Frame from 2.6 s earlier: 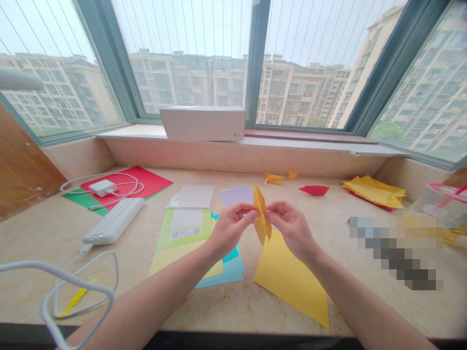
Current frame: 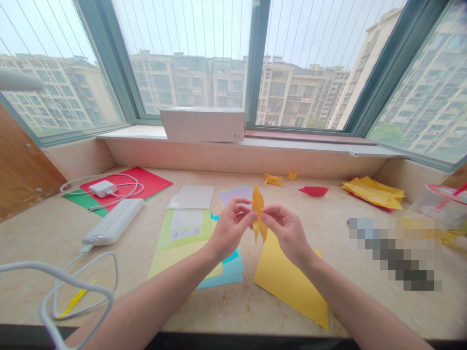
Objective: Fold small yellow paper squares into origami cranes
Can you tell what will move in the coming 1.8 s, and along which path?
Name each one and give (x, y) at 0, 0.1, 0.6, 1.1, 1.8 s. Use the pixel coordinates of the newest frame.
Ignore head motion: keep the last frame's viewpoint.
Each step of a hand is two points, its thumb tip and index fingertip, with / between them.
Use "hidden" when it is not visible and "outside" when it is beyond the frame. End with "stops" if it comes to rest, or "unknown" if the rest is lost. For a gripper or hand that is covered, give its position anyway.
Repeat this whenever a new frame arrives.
left hand: (258, 213)/(251, 206) (257, 212)/(249, 201) (250, 206)/(251, 205) (255, 215)/(249, 198) (257, 212)/(257, 216)

